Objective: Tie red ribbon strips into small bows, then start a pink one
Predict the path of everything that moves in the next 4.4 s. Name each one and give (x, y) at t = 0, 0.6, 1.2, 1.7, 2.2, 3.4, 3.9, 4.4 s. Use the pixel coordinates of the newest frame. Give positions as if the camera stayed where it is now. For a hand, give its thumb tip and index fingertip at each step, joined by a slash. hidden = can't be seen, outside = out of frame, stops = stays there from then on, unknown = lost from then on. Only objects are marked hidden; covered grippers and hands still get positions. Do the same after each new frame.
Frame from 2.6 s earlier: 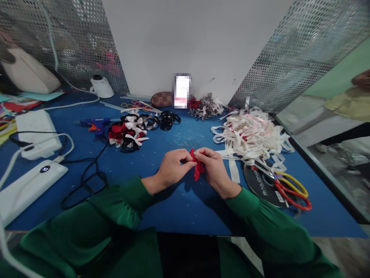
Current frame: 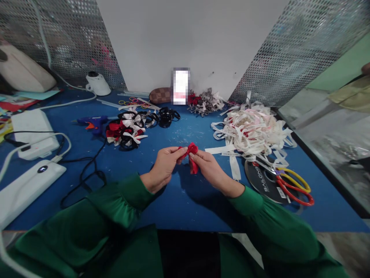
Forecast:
red ribbon bow: (190, 154) (191, 153) (189, 159) (196, 176) (199, 95) (196, 91) stops
red ribbon strip: hidden hidden hidden hidden hidden hidden (278, 95) (307, 81)
left hand: (190, 147)/(185, 157) (192, 150)/(190, 152) (193, 152)/(188, 157) (180, 137)/(183, 146) (182, 141)/(184, 149) (185, 143)/(186, 150) (185, 143)/(186, 150) (189, 143)/(190, 147)
right hand: (188, 153)/(191, 165) (188, 153)/(189, 163) (191, 150)/(193, 154) (197, 163)/(198, 164) (203, 97)/(203, 98) (247, 133)/(245, 134) (299, 80)/(295, 86) (330, 52)/(332, 58)

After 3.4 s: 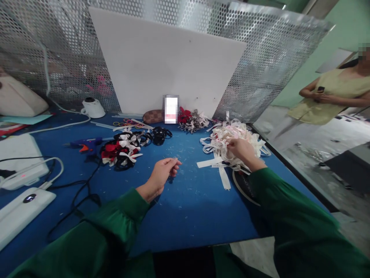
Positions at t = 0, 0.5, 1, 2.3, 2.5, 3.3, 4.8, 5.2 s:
red ribbon strip: hidden (247, 116) (253, 115) (177, 174) (177, 174) (176, 174) (176, 175) (180, 167)
left hand: (180, 158)/(181, 165) (180, 159)/(181, 165) (183, 158)/(184, 162) (194, 139)/(193, 140) (192, 135)/(191, 140) (192, 135)/(191, 138) (193, 138)/(191, 142) (192, 138)/(192, 141)
right hand: (231, 146)/(230, 147) (258, 106)/(258, 110) (260, 101)/(260, 104) (197, 131)/(196, 135) (197, 129)/(196, 133) (200, 129)/(196, 130) (195, 133)/(192, 138) (223, 118)/(219, 120)

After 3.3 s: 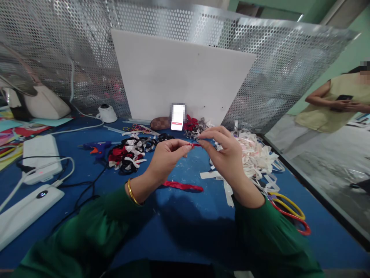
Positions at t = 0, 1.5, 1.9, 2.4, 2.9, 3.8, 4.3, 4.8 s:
red ribbon strip: (175, 185) (175, 186) (180, 178) (174, 174) (176, 175) (180, 178) stops
left hand: (194, 146)/(192, 148) (194, 149)/(193, 153) (194, 149)/(194, 152) (187, 141)/(187, 147) (189, 143)/(188, 146) (188, 148)/(192, 150) stops
right hand: (202, 140)/(198, 142) (197, 144)/(194, 148) (228, 130)/(223, 132) (221, 131)/(218, 135) (276, 122)/(277, 123) (196, 147)/(192, 149) (207, 141)/(204, 144) (196, 148)/(192, 150)

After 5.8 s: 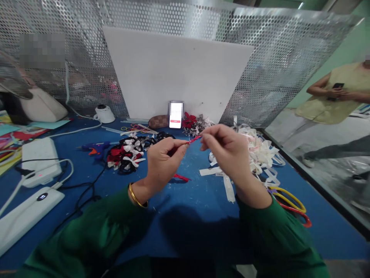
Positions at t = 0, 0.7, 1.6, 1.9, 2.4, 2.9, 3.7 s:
red ribbon strip: (179, 177) (179, 178) (180, 177) (183, 178) (183, 178) (182, 177) (152, 183)
left hand: (186, 144)/(189, 145) (188, 147)/(192, 148) (187, 146)/(190, 146) (190, 150)/(194, 148) (189, 151)/(192, 149) (188, 150)/(190, 149) (163, 136)/(150, 149)
right hand: (207, 135)/(204, 137) (195, 144)/(192, 147) (246, 116)/(240, 135) (208, 135)/(205, 135) (196, 144)/(195, 148) (268, 112)/(263, 120) (242, 134)/(238, 149)

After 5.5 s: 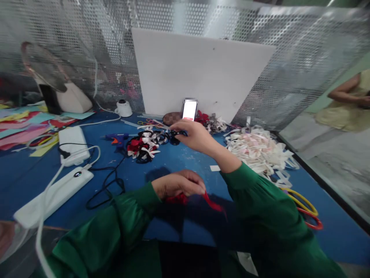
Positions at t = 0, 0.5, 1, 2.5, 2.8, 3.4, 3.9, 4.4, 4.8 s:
red ribbon strip: (203, 196) (204, 165) (201, 176) (204, 175) (207, 169) (222, 158) (233, 158) (245, 158) (243, 161)
left hand: (207, 192)/(206, 193) (220, 150)/(217, 153) (213, 156)/(213, 160) (218, 158)/(216, 160) (218, 160)/(216, 161) (221, 161)/(222, 166) (223, 165)/(223, 171) (221, 166)/(220, 173) (216, 169)/(218, 177)
right hand: (177, 134)/(170, 131) (220, 152)/(218, 150) (216, 158)/(213, 157) (218, 154)/(219, 159) (231, 148)/(231, 154) (257, 142)/(258, 147) (283, 144)/(287, 148) (310, 149)/(317, 152) (310, 148)/(316, 152)

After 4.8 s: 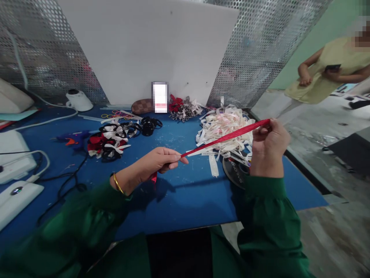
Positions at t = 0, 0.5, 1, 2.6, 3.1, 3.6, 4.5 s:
red ribbon strip: (211, 144) (206, 141) (207, 147) (146, 169) (145, 169) (140, 170) (145, 170)
red and yellow handled scissors: (247, 164) (247, 164) (247, 164) (247, 164) (257, 173) (248, 180) (210, 210)
left hand: (183, 156)/(187, 164) (170, 156)/(171, 163) (160, 159)/(162, 169) (189, 166)/(189, 170) (189, 165)/(188, 168) (183, 160)/(184, 164) (190, 168)/(191, 173)
right hand: (269, 122)/(273, 124) (264, 122)/(267, 125) (276, 134)/(280, 138) (243, 168)/(245, 164) (264, 174)/(260, 160) unknown

